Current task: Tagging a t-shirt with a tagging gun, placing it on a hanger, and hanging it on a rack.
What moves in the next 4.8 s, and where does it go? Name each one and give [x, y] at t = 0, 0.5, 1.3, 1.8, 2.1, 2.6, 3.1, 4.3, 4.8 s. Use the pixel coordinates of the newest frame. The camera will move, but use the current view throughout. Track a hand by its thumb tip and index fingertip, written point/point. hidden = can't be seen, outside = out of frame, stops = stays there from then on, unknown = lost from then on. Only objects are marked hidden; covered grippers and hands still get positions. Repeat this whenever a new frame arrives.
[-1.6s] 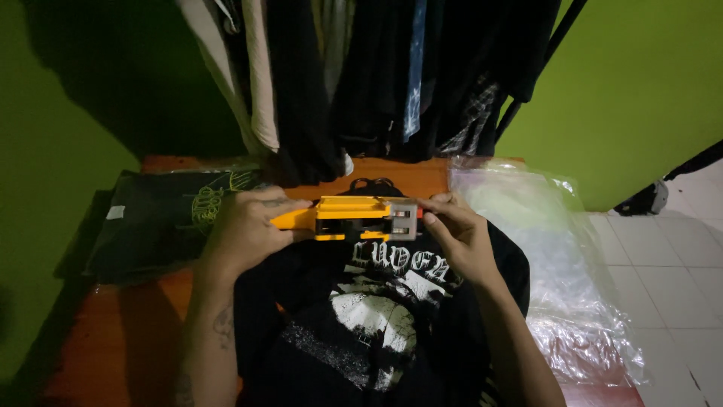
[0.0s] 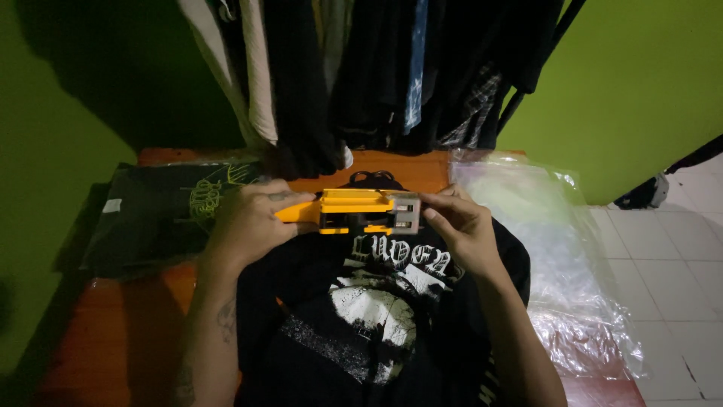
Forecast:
right hand: [427, 214]/[420, 198] [431, 219]/[422, 202] [431, 219]/[423, 200] [432, 219]/[422, 202] [431, 219]/[419, 202] [433, 218]/[418, 199] [431, 217]/[424, 200] [427, 229]/[420, 197] [424, 230]/[418, 197]

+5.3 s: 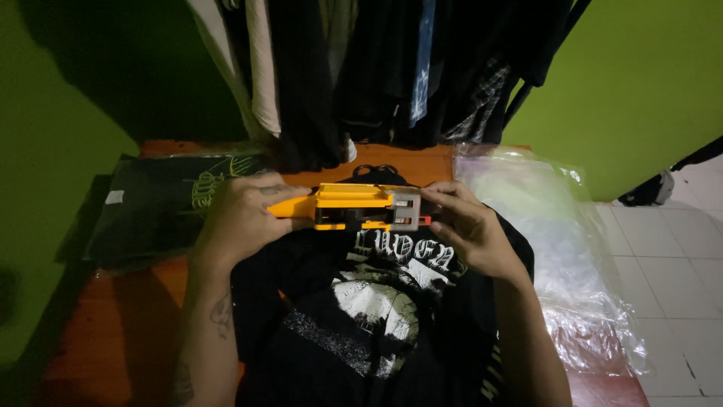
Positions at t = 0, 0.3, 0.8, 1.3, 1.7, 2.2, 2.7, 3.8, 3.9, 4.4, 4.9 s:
left hand: [299, 216]/[305, 191] [313, 221]/[308, 193] [309, 222]/[305, 193] [302, 218]/[307, 192] [316, 226]/[309, 192] [315, 222]/[309, 192] [315, 222]/[309, 192] [310, 217]/[308, 191] [316, 221]/[308, 190] [311, 218]/[309, 190] [318, 226]/[309, 192]
right hand: [431, 229]/[420, 195] [428, 229]/[423, 194] [425, 230]/[422, 195] [428, 229]/[423, 194] [427, 229]/[426, 195] [423, 229]/[421, 195] [430, 227]/[433, 196] [430, 221]/[439, 189] [431, 219]/[442, 188] [430, 219]/[437, 193] [431, 219]/[446, 197]

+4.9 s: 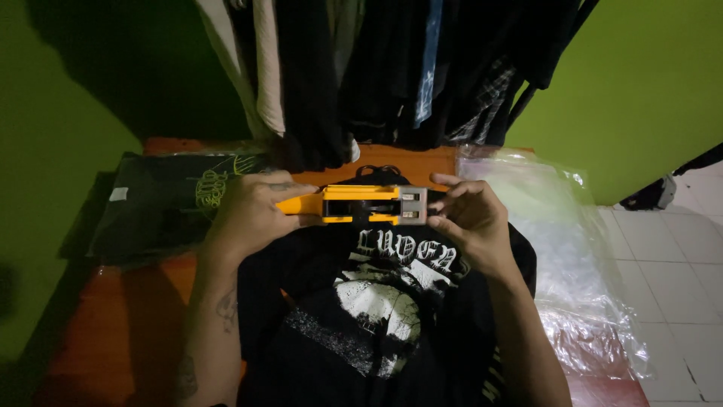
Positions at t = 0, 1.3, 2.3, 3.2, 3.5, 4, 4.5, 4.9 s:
left hand: [321, 223]/[312, 190] [316, 225]/[312, 194] [305, 219]/[310, 193] [315, 226]/[309, 191] [319, 223]/[316, 194] [301, 217]/[313, 193] [307, 221]/[312, 196] [310, 220]/[313, 196]
right hand: [434, 218]/[449, 196] [436, 224]/[439, 198] [445, 216]/[429, 200] [441, 211]/[435, 197] [439, 213]/[434, 197] stops

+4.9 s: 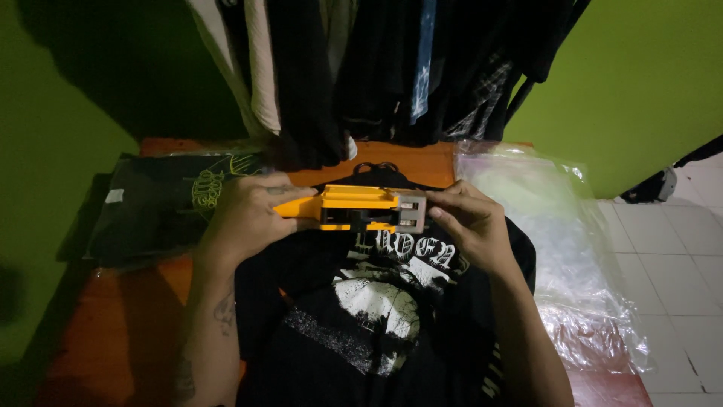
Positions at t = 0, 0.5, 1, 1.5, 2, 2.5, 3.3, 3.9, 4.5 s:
yellow tagging gun: [360, 208] [365, 202] [379, 199] [388, 186] [387, 184] [390, 187] [390, 189] [388, 188] [404, 199]
left hand: [307, 218]/[310, 193] [320, 217]/[322, 176] [352, 231]/[349, 213] [378, 223]/[370, 216] [377, 223]/[371, 207] [378, 224]/[372, 205] [377, 226]/[373, 212] [373, 226]/[365, 217] [387, 241]/[378, 234]
right hand: [432, 212]/[427, 193] [439, 203]/[444, 192] [465, 184]/[464, 172] [435, 194]/[439, 185] [433, 186]/[429, 178] [432, 191]/[426, 186] [429, 186]/[432, 178] [438, 179]/[435, 180] [446, 175]/[440, 179]

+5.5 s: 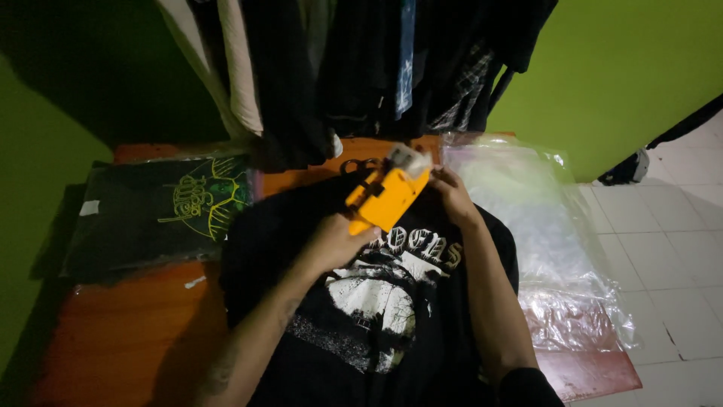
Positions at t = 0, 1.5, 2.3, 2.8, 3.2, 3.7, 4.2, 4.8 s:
yellow tagging gun: [390, 193] [377, 176] [553, 297] [550, 313] [579, 322] stops
left hand: [376, 231]/[368, 223] [362, 219]/[357, 202] [546, 327]/[534, 341] [548, 358]/[518, 353] [405, 210]/[408, 207] [385, 176]/[384, 167] [387, 193]/[386, 187] [398, 192]/[396, 184]
right hand: [430, 179]/[427, 167] [423, 188]/[422, 168] [632, 281]/[626, 265] [566, 275]/[567, 262] [449, 196]/[446, 189] [419, 170]/[418, 168] [421, 179]/[414, 178] [419, 184]/[416, 172]

